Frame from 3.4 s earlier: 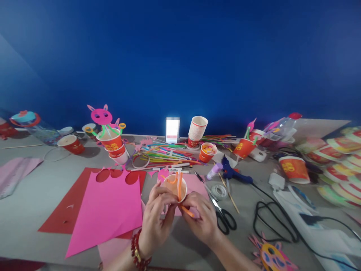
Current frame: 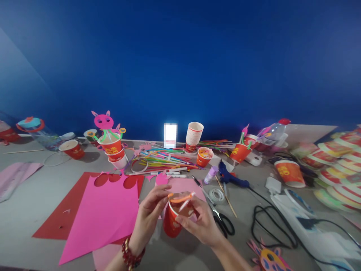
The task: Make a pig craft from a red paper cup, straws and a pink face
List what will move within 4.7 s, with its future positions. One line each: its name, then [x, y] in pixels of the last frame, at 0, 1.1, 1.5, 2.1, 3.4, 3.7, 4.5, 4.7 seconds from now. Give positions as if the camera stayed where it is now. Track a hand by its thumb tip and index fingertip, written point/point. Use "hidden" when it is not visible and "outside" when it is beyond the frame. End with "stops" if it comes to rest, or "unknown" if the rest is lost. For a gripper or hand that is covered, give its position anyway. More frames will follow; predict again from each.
red paper cup with orange straws: [177, 215] [181, 206] [180, 208] [174, 209] [168, 203] stops
left hand: [166, 198]/[171, 195] [183, 219]/[179, 185] [183, 223]/[177, 188] [173, 208]/[172, 184] [165, 199]/[167, 180] [166, 203]/[167, 179] stops
right hand: [177, 217]/[174, 202] [189, 197]/[187, 193] [188, 191]/[186, 187] [192, 194]/[193, 184] [186, 213]/[179, 208] [188, 212]/[179, 208] [187, 214]/[181, 204] [186, 212]/[178, 202]

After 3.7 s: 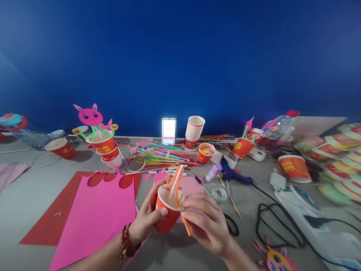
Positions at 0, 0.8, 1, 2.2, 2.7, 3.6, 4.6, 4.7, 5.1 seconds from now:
red paper cup with orange straws: [168, 209] [168, 210] [168, 209] [171, 210] [172, 209] [172, 203] [169, 199] stops
left hand: [165, 208]/[166, 180] [165, 210]/[166, 180] [165, 209]/[166, 182] [170, 224]/[168, 184] [171, 220]/[169, 184] [170, 214]/[170, 182] [176, 216]/[168, 181] [177, 218]/[168, 181] [179, 214]/[169, 183]
right hand: [190, 219]/[181, 216] [189, 221]/[182, 211] [188, 218]/[179, 208] [185, 229]/[189, 212] [186, 216]/[190, 203] [181, 215]/[182, 202] [178, 210]/[179, 199] [177, 210]/[179, 199] [178, 205]/[178, 201]

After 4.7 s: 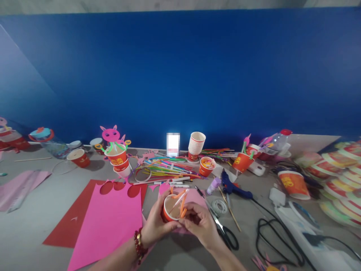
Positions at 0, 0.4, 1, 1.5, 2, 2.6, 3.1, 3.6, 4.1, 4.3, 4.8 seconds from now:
red paper cup with orange straws: [172, 209] [172, 208] [171, 209] [169, 211] [168, 228] [164, 235] [166, 241] [166, 244] [171, 241] [168, 242] [172, 240]
left hand: [180, 226]/[172, 192] [182, 223]/[173, 194] [180, 224]/[172, 194] [177, 224]/[173, 194] [160, 223]/[180, 216] [153, 219]/[180, 219] [159, 225]/[185, 232] [160, 232]/[185, 238] [167, 235]/[184, 228] [164, 231]/[187, 231] [169, 237]/[187, 228]
right hand: [181, 219]/[182, 209] [181, 215]/[181, 211] [180, 221]/[179, 211] [183, 219]/[181, 209] [192, 206]/[186, 200] [190, 211]/[180, 210] [191, 212]/[182, 198] [185, 216]/[188, 213] [182, 205]/[188, 210] [183, 206]/[186, 211] [182, 202]/[191, 215]

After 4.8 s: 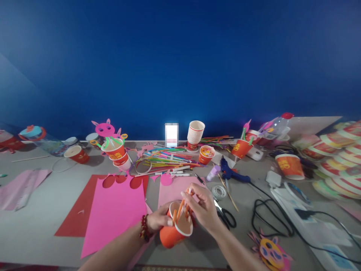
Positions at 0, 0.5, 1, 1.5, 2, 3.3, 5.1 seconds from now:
red paper cup with orange straws: [175, 226] [178, 225] [175, 223] [172, 225] [177, 225] [165, 221] [168, 222]
blue hot glue gun: [230, 173] [230, 173] [230, 173] [230, 173] [230, 173] [230, 173] [242, 207]
left hand: [173, 224]/[188, 213] [178, 227]/[191, 210] [174, 213]/[189, 210] [166, 205]/[189, 216] [175, 217]/[188, 212] [156, 203]/[179, 206] [159, 214]/[185, 208]
right hand: [183, 191]/[192, 203] [187, 191]/[193, 202] [185, 188]/[186, 194] [181, 193]/[178, 198] [187, 187]/[184, 202] [231, 175]/[229, 170] [236, 211]/[228, 206]

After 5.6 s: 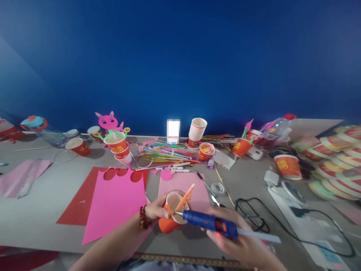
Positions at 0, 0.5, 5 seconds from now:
blue hot glue gun: [211, 224] hidden [215, 216]
left hand: [169, 218]/[186, 200] [172, 220]/[185, 194] [154, 209]/[181, 195]

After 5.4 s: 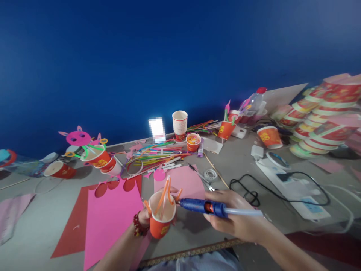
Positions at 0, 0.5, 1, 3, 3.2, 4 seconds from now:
blue hot glue gun: [204, 207] [208, 208] [232, 179] [218, 159] stops
left hand: [148, 215]/[174, 191] [148, 217]/[174, 190] [149, 216]/[174, 188] [148, 197]/[171, 201] unknown
right hand: [208, 212]/[208, 215] [213, 213]/[219, 220] [219, 181]/[215, 186] [177, 198]/[168, 182] [177, 205]/[167, 182] [175, 202]/[168, 183]

